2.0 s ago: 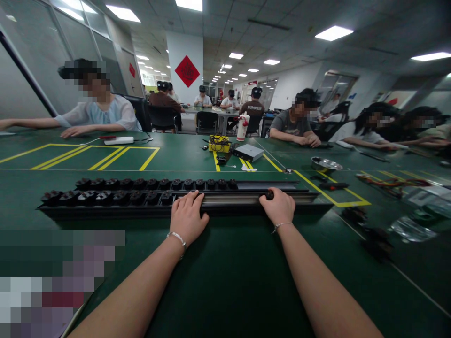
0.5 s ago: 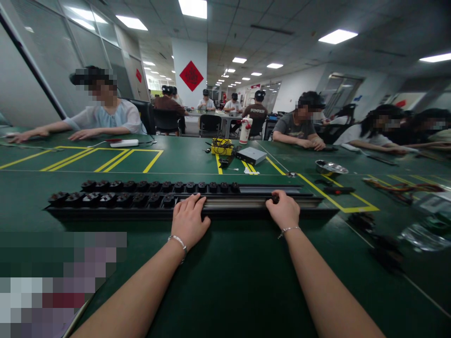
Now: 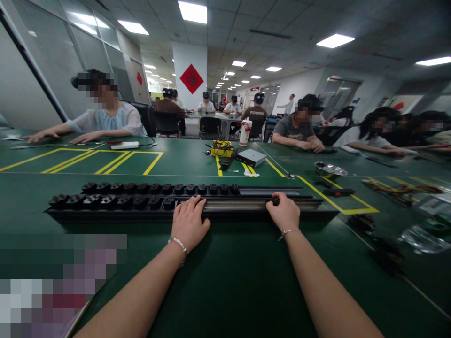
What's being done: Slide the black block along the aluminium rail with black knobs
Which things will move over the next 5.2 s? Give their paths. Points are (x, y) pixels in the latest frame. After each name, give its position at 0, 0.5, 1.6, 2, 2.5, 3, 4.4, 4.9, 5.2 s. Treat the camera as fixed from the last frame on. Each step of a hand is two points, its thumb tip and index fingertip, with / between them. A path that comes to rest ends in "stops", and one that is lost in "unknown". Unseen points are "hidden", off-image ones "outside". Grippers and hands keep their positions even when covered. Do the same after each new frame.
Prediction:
black slider block with knob: (276, 201) (276, 201) (278, 200) (278, 200) (279, 200) (281, 199) (284, 199) stops
left hand: (205, 217)/(206, 200) (205, 217)/(206, 200) (205, 218)/(205, 211) stops
right hand: (272, 202)/(273, 197) (272, 202)/(273, 197) (273, 203)/(274, 196) (274, 202)/(275, 194) (277, 203)/(276, 193) (277, 202)/(281, 193) (280, 202)/(284, 195) stops

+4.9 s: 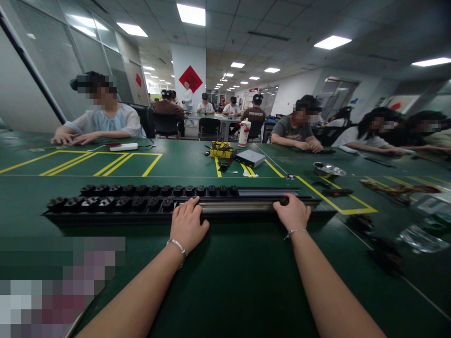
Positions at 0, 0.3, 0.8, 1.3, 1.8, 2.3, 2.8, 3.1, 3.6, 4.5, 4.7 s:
black slider block with knob: (284, 201) (285, 202) (286, 201) (287, 201) (289, 201) (290, 201) (290, 201) (290, 201) (291, 202) stops
right hand: (278, 203)/(283, 197) (279, 203)/(283, 197) (280, 203)/(283, 198) (282, 203)/(286, 197) (283, 203)/(285, 197) (284, 203)/(289, 197) (284, 202)/(288, 198) (284, 203)/(287, 198) (285, 203)/(286, 200) stops

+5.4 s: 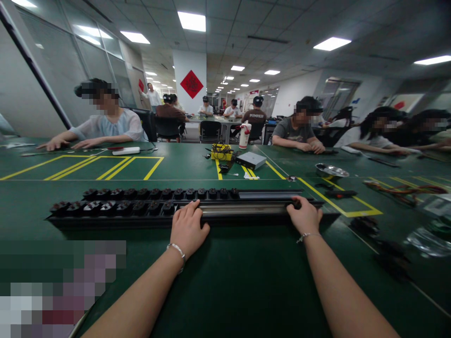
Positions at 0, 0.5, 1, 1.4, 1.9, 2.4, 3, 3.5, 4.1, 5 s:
black slider block with knob: (297, 204) (299, 203) (299, 205) (303, 204) (302, 204) (303, 205) (305, 204) (307, 204) stops
right hand: (291, 206)/(291, 200) (293, 206)/(294, 198) (293, 205)/(297, 200) (297, 205)/(301, 197) (296, 206)/(299, 200) (298, 206)/(299, 197) (300, 206)/(303, 199) (303, 206)/(303, 199) (305, 206)/(307, 198) (306, 206)/(308, 198)

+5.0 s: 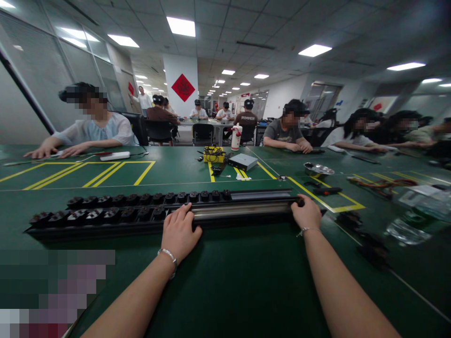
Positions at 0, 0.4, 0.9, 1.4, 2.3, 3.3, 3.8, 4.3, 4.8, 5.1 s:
right hand: (295, 204)/(297, 196) (296, 204)/(297, 197) (298, 204)/(300, 198) (297, 204)/(299, 198) (298, 203)/(301, 198) (300, 203)/(307, 196) unknown

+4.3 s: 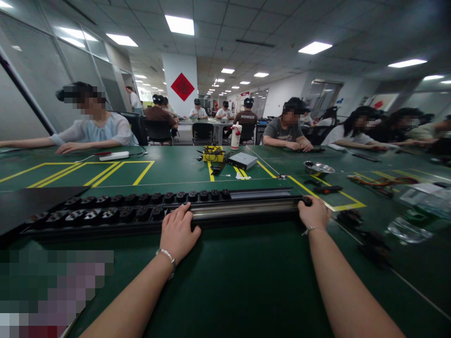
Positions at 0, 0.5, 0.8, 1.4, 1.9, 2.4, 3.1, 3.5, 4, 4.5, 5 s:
black slider block with knob: (307, 201) (307, 201) (308, 201) (311, 202) (312, 202) (313, 202) (316, 202) (317, 203) (319, 203) (320, 203) (323, 204)

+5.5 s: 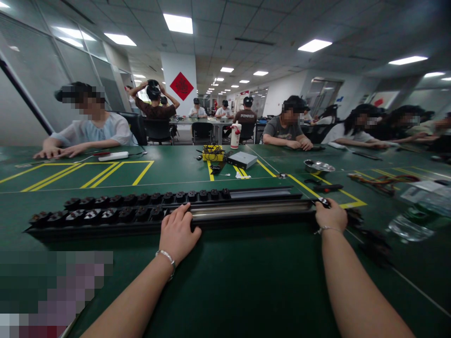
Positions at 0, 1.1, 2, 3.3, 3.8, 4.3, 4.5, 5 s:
black slider block with knob: (325, 203) (329, 202) (332, 204) (352, 206) (367, 224) (383, 245) stops
right hand: (317, 202)/(324, 200) (319, 201)/(327, 200) (321, 203)/(330, 204) (342, 203)/(355, 204) unknown

